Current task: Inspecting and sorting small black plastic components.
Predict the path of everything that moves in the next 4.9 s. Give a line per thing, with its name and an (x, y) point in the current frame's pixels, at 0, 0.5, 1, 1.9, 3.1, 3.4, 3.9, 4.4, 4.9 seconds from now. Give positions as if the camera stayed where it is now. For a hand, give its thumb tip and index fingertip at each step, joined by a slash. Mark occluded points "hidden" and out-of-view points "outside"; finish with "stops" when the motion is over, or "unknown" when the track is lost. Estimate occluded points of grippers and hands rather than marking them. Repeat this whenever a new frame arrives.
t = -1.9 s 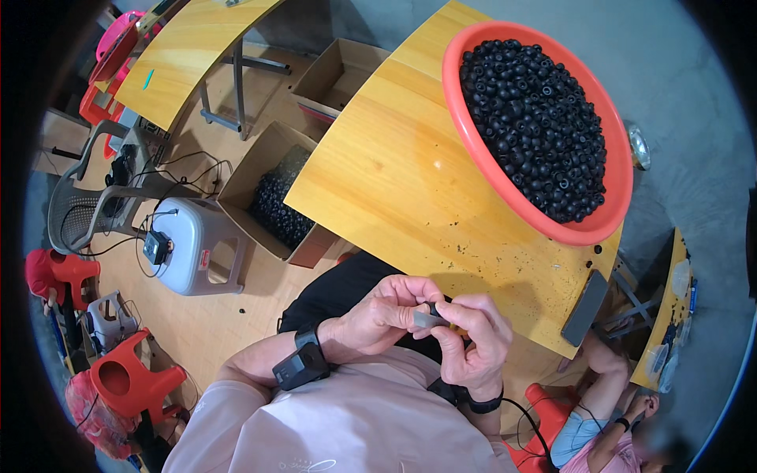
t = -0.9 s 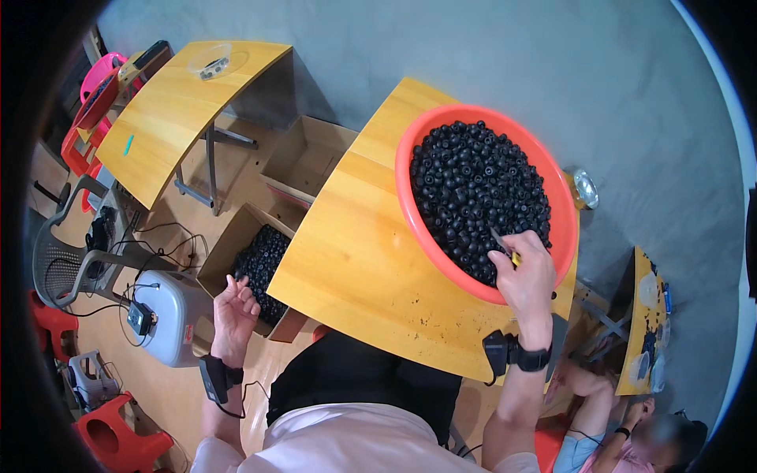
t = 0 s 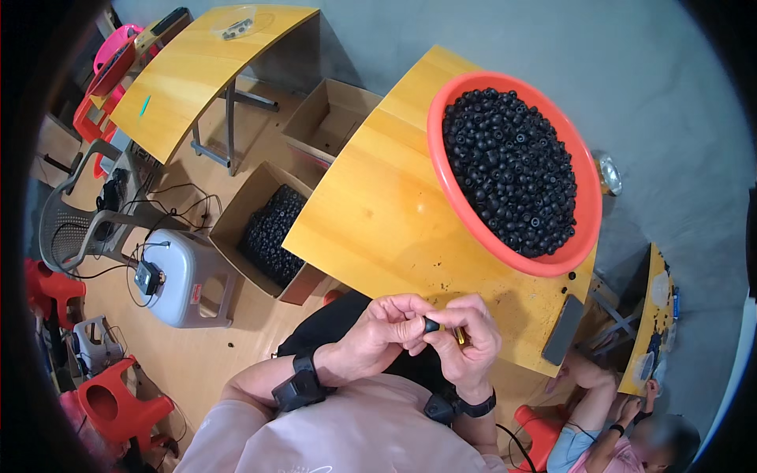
small yellow-handled knife: (459, 335) (455, 323) (438, 335) (443, 317) (531, 263) (472, 341) (459, 326) (448, 333) (423, 341)
small black plastic cap: (431, 325) (422, 326) (424, 323) (408, 319) hidden hidden hidden hidden hidden
small black plastic cap: hidden hidden hidden hidden (504, 247) (438, 332) (427, 331) (420, 323) (417, 331)
left hand: (417, 321)/(434, 316) (411, 317)/(421, 330) (411, 319)/(428, 327) (402, 315)/(411, 326) (340, 288)/(357, 287) (425, 332)/(429, 328) (421, 325)/(429, 331) (411, 315)/(423, 328) (406, 331)/(417, 334)
right hand: (423, 331)/(434, 315) (426, 318)/(430, 315) (434, 335)/(436, 321) (435, 317)/(434, 302) (501, 260)/(509, 250) (436, 340)/(445, 330) (429, 326)/(435, 320) (431, 337)/(438, 318) (421, 344)/(427, 335)

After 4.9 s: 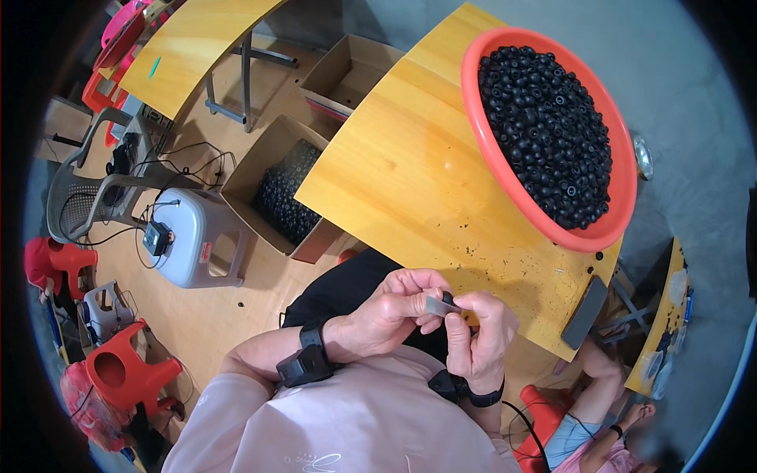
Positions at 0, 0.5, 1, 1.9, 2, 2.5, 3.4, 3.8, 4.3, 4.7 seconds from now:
small yellow-handled knife: (454, 311) (478, 291) (429, 311) (437, 293) (534, 268) (589, 188) (458, 327) (467, 322) (422, 428) (371, 459)
small black plastic cap: (447, 298) (428, 303) (421, 299) (351, 234) (337, 221) hidden hidden hidden hidden hidden
small black plastic cap: hidden hidden hidden hidden hidden hidden (450, 280) (444, 303) (391, 414) (338, 451)
left hand: (434, 296)/(446, 301) (416, 292)/(428, 311) (404, 296)/(427, 302) (404, 284)/(417, 290) (322, 216)/(344, 223) (261, 173)/(287, 185) (438, 283)/(445, 279) (432, 308)/(445, 300) (379, 414)/(400, 408) (327, 454)/(350, 444)
right hand: (451, 315)/(459, 303) (479, 296)/(485, 282) (425, 316)/(432, 299) (424, 291)/(433, 283) (507, 249)/(519, 246) (574, 190)/(580, 187) (447, 306)/(454, 293) (436, 307)/(442, 291) (386, 415)/(398, 411) (341, 446)/(337, 446)

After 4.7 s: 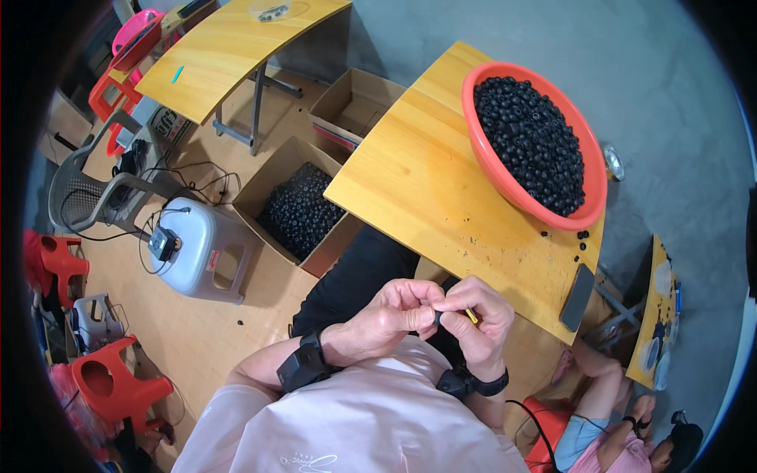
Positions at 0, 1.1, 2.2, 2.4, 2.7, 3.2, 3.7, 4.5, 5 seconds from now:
small yellow-handled knife: (470, 313) hidden (580, 211) (579, 156) (564, 145) (581, 149) (538, 228) (486, 274) (456, 282)
small black plastic cap: (436, 318) (491, 252) (327, 154) hidden hidden hidden hidden hidden hidden
small black plastic cap: hidden hidden hidden hidden hidden (560, 140) (519, 225) (426, 265) (409, 263)
left hand: (432, 315)/(442, 317) (491, 246)/(489, 262) (317, 153)/(327, 160) (306, 152)/(318, 154) (382, 120)/(396, 120) (491, 145)/(505, 163) (514, 214)/(519, 231) (420, 259)/(422, 270) (396, 252)/(417, 267)
right hand: (438, 314)/(439, 305) (503, 246)/(502, 235) (563, 201)/(569, 196) (572, 158)/(577, 151) (551, 150)/(556, 141) (562, 150)/(564, 140) (515, 229)/(522, 215) (467, 273)/(470, 263) (431, 284)/(433, 265)

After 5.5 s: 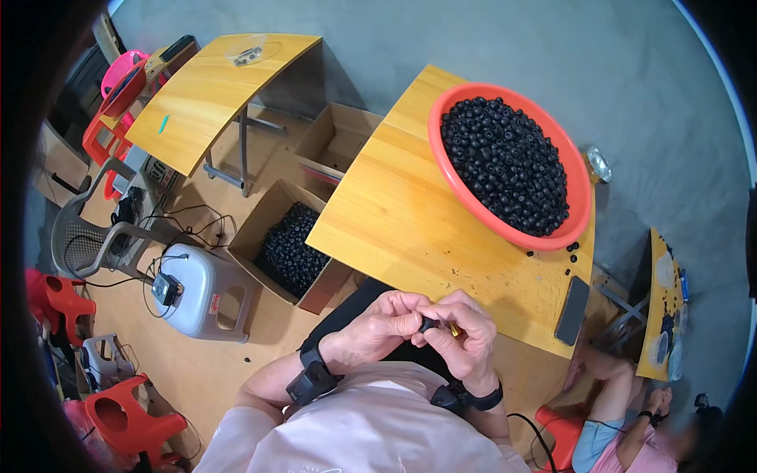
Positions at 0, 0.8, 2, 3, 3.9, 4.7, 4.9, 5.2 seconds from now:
small yellow-handled knife: (451, 328) (519, 267) (521, 244) (529, 142) (540, 130) (486, 287) (493, 258) (488, 260)
small black plastic cap: (426, 323) (501, 261) (478, 264) hidden hidden hidden hidden hidden
left hand: (413, 319)/(435, 323) (495, 253)/(501, 264) (472, 257)/(477, 270) (269, 204)/(276, 213) (266, 220)/(276, 227) (451, 264)/(459, 269) (456, 243)/(467, 255) (460, 247)/(464, 260)
right hand: (422, 331)/(423, 314) (498, 267)/(501, 251) (521, 254)/(522, 243) (519, 145)/(524, 135) (530, 131)/(540, 124) (467, 282)/(468, 251) (462, 257)/(468, 238) (455, 262)/(463, 243)

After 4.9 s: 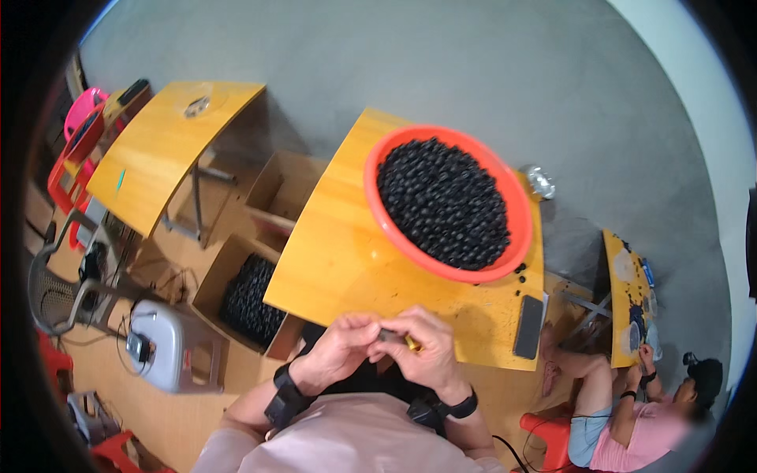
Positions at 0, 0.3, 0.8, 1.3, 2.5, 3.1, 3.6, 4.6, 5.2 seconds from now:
small yellow-handled knife: (406, 341) (407, 336) (427, 335) (403, 337) (414, 312) (380, 306) (387, 298) (451, 226) (444, 252)
small black plastic cap: (382, 336) (388, 332) (399, 334) (398, 329) hidden (370, 299) (372, 307) hidden hidden
left hand: (373, 331)/(387, 336) (381, 328)/(387, 336) (390, 328)/(398, 342) (386, 330)/(397, 334) (389, 304)/(398, 315) (359, 292)/(368, 307) (363, 299)/(370, 314) (229, 264)/(245, 273) (340, 280)/(351, 282)
right hand: (380, 341)/(381, 327) (379, 340)/(383, 325) (425, 339)/(421, 326) (400, 336)/(401, 324) (396, 311)/(400, 309) (380, 308)/(377, 294) (395, 301)/(391, 288) (446, 229)/(447, 224) (423, 255)/(421, 253)

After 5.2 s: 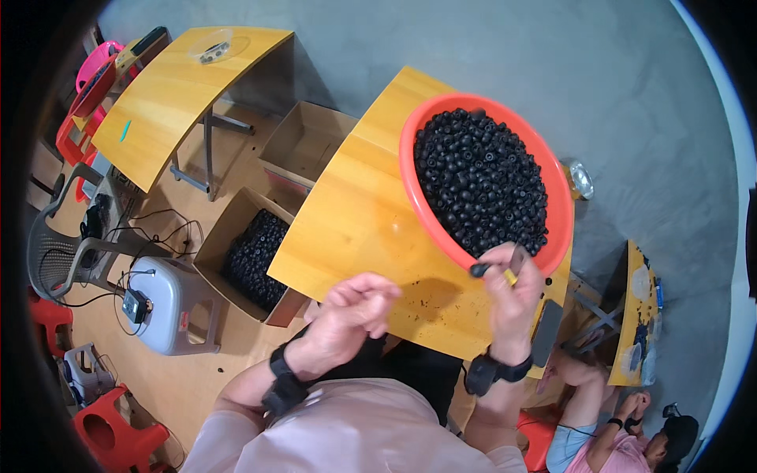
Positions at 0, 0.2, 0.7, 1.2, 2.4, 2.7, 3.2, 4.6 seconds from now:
small yellow-handled knife: (512, 271) (456, 322) (445, 349) (457, 354) (442, 341) (462, 340) (483, 310) (468, 353)
small black plastic cap: (478, 270) (420, 319) (423, 345) (430, 352) (435, 359) (425, 356) (359, 311) hidden
left hand: (370, 297)/(384, 294) (409, 323)/(415, 311) (416, 348)/(425, 343) (422, 349)/(433, 354) (427, 356)/(439, 358) (417, 354)/(428, 360) (345, 309)/(358, 315) (434, 348)/(439, 348)
right hand: (483, 270)/(481, 266) (426, 320)/(430, 317) (416, 348)/(419, 334) (425, 357)/(433, 344) (451, 342)/(449, 329) (453, 345)/(456, 329) (462, 298)/(467, 297) (439, 356)/(450, 341)

